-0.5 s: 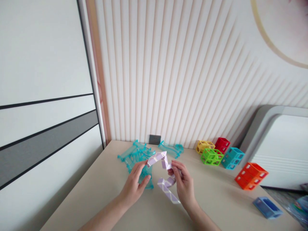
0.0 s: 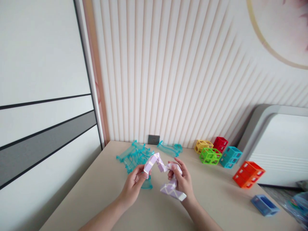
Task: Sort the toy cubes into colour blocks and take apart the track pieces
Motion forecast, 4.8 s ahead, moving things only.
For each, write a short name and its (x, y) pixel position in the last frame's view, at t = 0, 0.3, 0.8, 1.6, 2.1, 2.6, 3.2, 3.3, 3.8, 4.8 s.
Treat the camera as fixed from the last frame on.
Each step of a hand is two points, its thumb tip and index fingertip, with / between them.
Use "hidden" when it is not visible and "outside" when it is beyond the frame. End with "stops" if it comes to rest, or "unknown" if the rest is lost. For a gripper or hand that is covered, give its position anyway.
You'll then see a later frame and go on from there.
purple and white snake puzzle: (171, 167) (171, 171) (172, 169) (175, 166) (175, 166) (176, 166) (176, 166) (176, 165) (176, 163) (178, 162)
left hand: (146, 172)/(149, 169) (146, 171)/(148, 169) (146, 173)/(146, 169) (146, 176)/(148, 169) (146, 174)/(147, 168) (146, 174)/(147, 171) (146, 177)/(149, 172) (146, 177)/(148, 172) (144, 173)/(146, 167) (152, 182)/(151, 180)
right hand: (174, 165)/(174, 159) (166, 169)/(163, 164) (167, 168)/(166, 165) (171, 165)/(171, 162) (171, 166)/(171, 163) (172, 166)/(171, 162) (173, 165)/(172, 162) (173, 165)/(172, 162) (178, 164)/(176, 155) (175, 166)/(168, 160)

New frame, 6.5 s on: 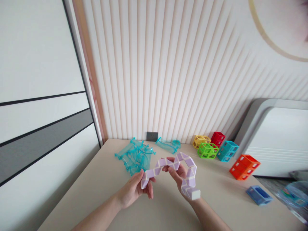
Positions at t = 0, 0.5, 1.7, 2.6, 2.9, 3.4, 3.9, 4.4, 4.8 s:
purple and white snake puzzle: (177, 161) (178, 167) (179, 167) (179, 166) (177, 165) (176, 165) (174, 163) (169, 165) (165, 163)
left hand: (143, 169)/(154, 183) (151, 184)/(156, 193) (156, 192)/(157, 179) (156, 183)/(153, 179) (157, 182)/(153, 183) (156, 182)/(156, 186) (157, 184)/(159, 186) (157, 186)/(159, 182) (153, 184)/(157, 178)
right hand: (169, 168)/(167, 161) (164, 170)/(166, 166) (167, 166)/(170, 164) (158, 173)/(155, 172) (158, 175)/(155, 171) (156, 178)/(153, 175) (168, 165)/(159, 166) (160, 174)/(154, 184) (157, 178)/(151, 177)

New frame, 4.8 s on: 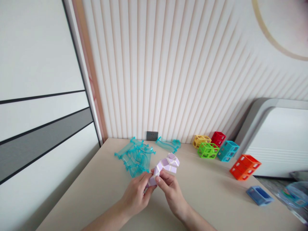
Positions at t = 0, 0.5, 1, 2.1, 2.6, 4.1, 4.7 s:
purple and white snake puzzle: (165, 163) (167, 161) (168, 162) (167, 170) (164, 170) (157, 178) (151, 169)
left hand: (153, 184)/(157, 178) (155, 184)/(156, 183) (155, 185)/(157, 192) (156, 185)/(160, 177) (156, 181)/(160, 188) (149, 178)/(152, 199) (148, 172)/(149, 185)
right hand: (157, 178)/(151, 176) (158, 179)/(151, 174) (156, 182)/(152, 172) (160, 173)/(155, 174) (158, 176)/(156, 173) (165, 173)/(155, 175) (164, 170)/(155, 170)

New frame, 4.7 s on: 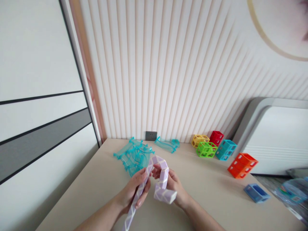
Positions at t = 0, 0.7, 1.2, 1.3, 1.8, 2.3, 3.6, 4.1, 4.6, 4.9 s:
purple and white snake puzzle: (150, 169) (150, 171) (150, 172) (150, 172) (149, 173) (146, 172) (144, 190) (148, 190) stops
left hand: (147, 172)/(148, 185) (147, 170)/(152, 175) (150, 171)/(155, 173) (150, 171)/(154, 176) (148, 170)/(154, 175) (150, 168)/(152, 174) (153, 175)/(155, 185) (156, 179)/(159, 187) (154, 180)/(158, 189) (152, 176)/(157, 190)
right hand: (162, 169)/(154, 170) (164, 163)/(160, 172) (163, 163)/(159, 171) (163, 163)/(160, 173) (163, 166)/(159, 176) (162, 165)/(157, 174) (155, 175)/(156, 171) (163, 164)/(157, 173) (162, 164)/(155, 173) (162, 167)/(155, 174)

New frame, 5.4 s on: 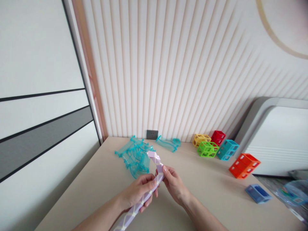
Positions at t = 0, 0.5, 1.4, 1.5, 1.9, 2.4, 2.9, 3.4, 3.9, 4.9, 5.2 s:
left hand: (157, 179)/(156, 187) (157, 178)/(156, 185) (157, 176)/(161, 189) (156, 176)/(160, 192) (156, 175)/(157, 181) (157, 177)/(159, 184) (157, 179)/(159, 187) (157, 179)/(159, 188) (153, 177)/(157, 187) (153, 172)/(155, 184) (154, 173)/(155, 184)
right hand: (163, 166)/(158, 176) (162, 168)/(158, 174) (163, 168)/(153, 175) (164, 169)/(153, 174) (164, 165)/(156, 170) (159, 168)/(155, 174) (162, 169)/(154, 173) (164, 166)/(156, 173) (167, 165)/(156, 165) (160, 168)/(156, 174) (159, 167)/(156, 174)

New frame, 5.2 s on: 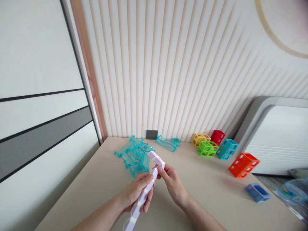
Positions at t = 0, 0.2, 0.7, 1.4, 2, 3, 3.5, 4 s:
purple and white snake puzzle: (145, 192) (145, 192) (146, 194) (146, 195) (143, 195) (141, 197) stops
left hand: (153, 173)/(155, 184) (153, 173)/(154, 185) (156, 176)/(155, 188) (154, 175)/(156, 186) (154, 175)/(157, 186) (156, 175)/(155, 184) (154, 173)/(156, 181) (156, 180)/(156, 185)
right hand: (159, 167)/(155, 174) (158, 168)/(156, 174) (158, 168)/(156, 175) (159, 169)/(154, 172) (159, 172)/(154, 174) (156, 172)/(155, 167) (155, 173)/(154, 167) (159, 174)/(153, 168)

